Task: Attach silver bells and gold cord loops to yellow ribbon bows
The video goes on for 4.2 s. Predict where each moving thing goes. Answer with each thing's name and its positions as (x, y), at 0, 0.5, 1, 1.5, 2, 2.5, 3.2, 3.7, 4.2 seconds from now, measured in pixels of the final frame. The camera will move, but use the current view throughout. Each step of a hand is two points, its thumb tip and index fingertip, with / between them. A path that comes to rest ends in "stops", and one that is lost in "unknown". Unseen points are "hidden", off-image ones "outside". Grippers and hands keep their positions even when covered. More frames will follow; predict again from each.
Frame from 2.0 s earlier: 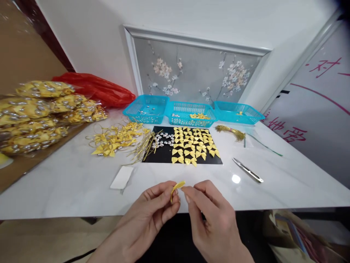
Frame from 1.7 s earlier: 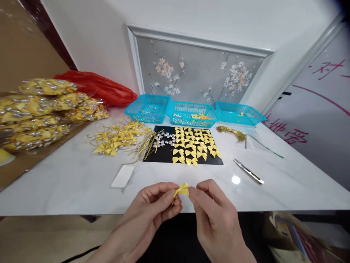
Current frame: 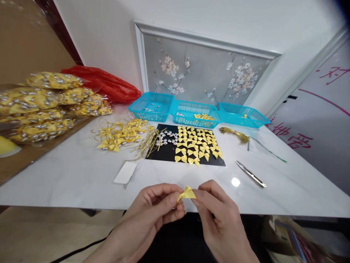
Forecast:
yellow ribbon bow: (187, 194) (186, 195) (186, 195) (186, 195) (185, 194) (186, 196) (183, 189) (167, 174) (178, 186)
left hand: (184, 194)/(185, 195) (183, 195)/(184, 197) (182, 196)/(181, 195) (183, 195)/(182, 196) (182, 195)/(181, 195) (183, 195)/(186, 198) (177, 188)/(183, 191) (163, 177)/(166, 177) (173, 183)/(179, 187)
right hand: (199, 198)/(183, 199) (196, 198)/(183, 201) (193, 200)/(181, 202) (190, 199)/(181, 206) (189, 201)/(184, 211) (187, 200)/(183, 207) (192, 200)/(181, 209) unknown

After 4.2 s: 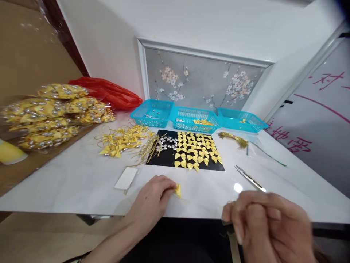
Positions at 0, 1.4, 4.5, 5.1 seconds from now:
yellow ribbon bow: (178, 191) (175, 188) (184, 196) (181, 195)
needle with yellow thread: (221, 218) (196, 177) (193, 208) (188, 200)
right hand: (247, 197)/(246, 202) (201, 178)/(195, 180) (203, 211)/(190, 212) (200, 205)/(188, 197)

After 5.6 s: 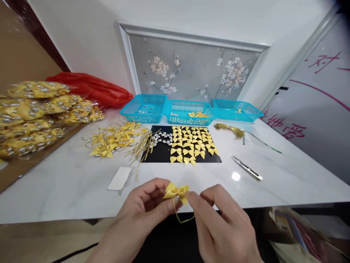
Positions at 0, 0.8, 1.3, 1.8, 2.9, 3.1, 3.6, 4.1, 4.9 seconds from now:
yellow ribbon bow: (177, 192) (179, 191) (179, 194) (180, 195) (181, 199) (183, 204) (185, 207) (182, 203) (191, 219)
small silver bells: (177, 198) (177, 198) (178, 200) (179, 201) hidden hidden hidden hidden (184, 227)
left hand: (181, 198)/(179, 192) (178, 199)/(179, 196) (174, 200)/(174, 200) (175, 201)/(179, 201) (167, 211)/(183, 212) (160, 225)/(177, 214) unknown
right hand: (199, 200)/(187, 195) (198, 201)/(183, 196) (198, 203)/(185, 198) (198, 202)/(183, 199) (195, 205)/(184, 200) (198, 205)/(185, 203) (198, 207)/(190, 207) (193, 207)/(188, 203) (186, 214)/(184, 207)

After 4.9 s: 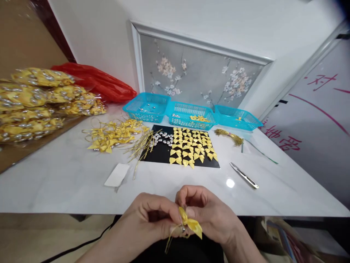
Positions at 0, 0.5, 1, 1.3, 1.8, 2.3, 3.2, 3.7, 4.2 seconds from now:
yellow ribbon bow: (189, 221) (190, 222) (188, 216) (186, 221) (187, 225) (188, 220) (179, 202) (184, 216) (180, 206)
small silver bells: (183, 229) (182, 229) (179, 225) (176, 228) (177, 231) (185, 223) (182, 214) (181, 221) hidden
needle with yellow thread: hidden hidden (201, 176) (227, 170) (267, 171) (264, 174) (187, 198) (194, 202) (188, 201)
left hand: (187, 228)/(185, 229) (187, 232)/(182, 230) (183, 228)/(177, 218) (181, 230)/(177, 213) (180, 234)/(176, 217) (184, 222)/(179, 223) (184, 214)/(181, 196) (180, 220)/(182, 180) (172, 202)/(176, 188)
right hand: (186, 215)/(182, 209) (186, 215)/(180, 207) (207, 174)/(209, 180) (239, 165)/(242, 168) (278, 168)/(285, 173) (272, 169)/(287, 171) (188, 205)/(184, 218) (196, 198)/(185, 196) (192, 199)/(189, 210)

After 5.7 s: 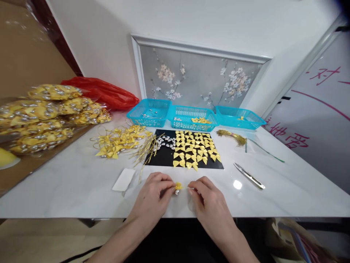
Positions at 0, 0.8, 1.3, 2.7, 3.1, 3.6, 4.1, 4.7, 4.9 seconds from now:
yellow ribbon bow: (178, 187) (237, 188) stops
small silver bells: (177, 192) (233, 186) stops
needle with yellow thread: (189, 188) (205, 179) (197, 188) (192, 178) (189, 185) (185, 188) hidden hidden hidden
gold cord piece: hidden hidden (141, 160) (189, 194) (188, 196) (185, 199) (189, 201) (189, 196) (185, 195)
metal thread snips: (249, 176) (249, 176) (249, 176) (249, 176) (249, 176) (249, 176) (244, 170) (217, 173) (191, 186)
left hand: (173, 186)/(180, 190) (138, 169)/(142, 173) (134, 169)/(141, 173) (186, 207)/(187, 224) (189, 198)/(185, 214) (187, 194)/(183, 211) (191, 192)/(189, 207) (188, 187)/(189, 192) (184, 188)/(184, 195)
right hand: (194, 187)/(186, 190) (215, 186)/(205, 182) (208, 192)/(196, 190) (195, 180)/(189, 175) (200, 191)/(186, 182) (198, 197)/(183, 186) (247, 169)/(247, 165) (224, 174)/(214, 170) (195, 190)/(186, 191)

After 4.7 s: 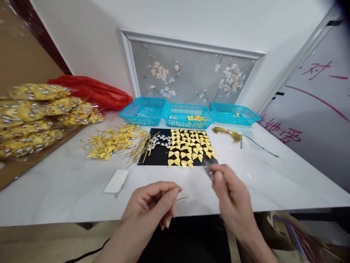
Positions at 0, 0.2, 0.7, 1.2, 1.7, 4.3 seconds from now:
metal thread snips: (210, 172) (182, 187) (182, 191) (183, 191) (232, 164) (240, 157)
left hand: (180, 188)/(182, 192) (175, 189)/(176, 196) (176, 192)/(180, 198) (178, 194)/(179, 205) (173, 186)/(173, 197) (233, 157)/(233, 152)
right hand: (217, 172)/(208, 168) (186, 190)/(178, 192) (186, 193)/(179, 198) (186, 193)/(180, 201) (234, 167)/(230, 161) outside

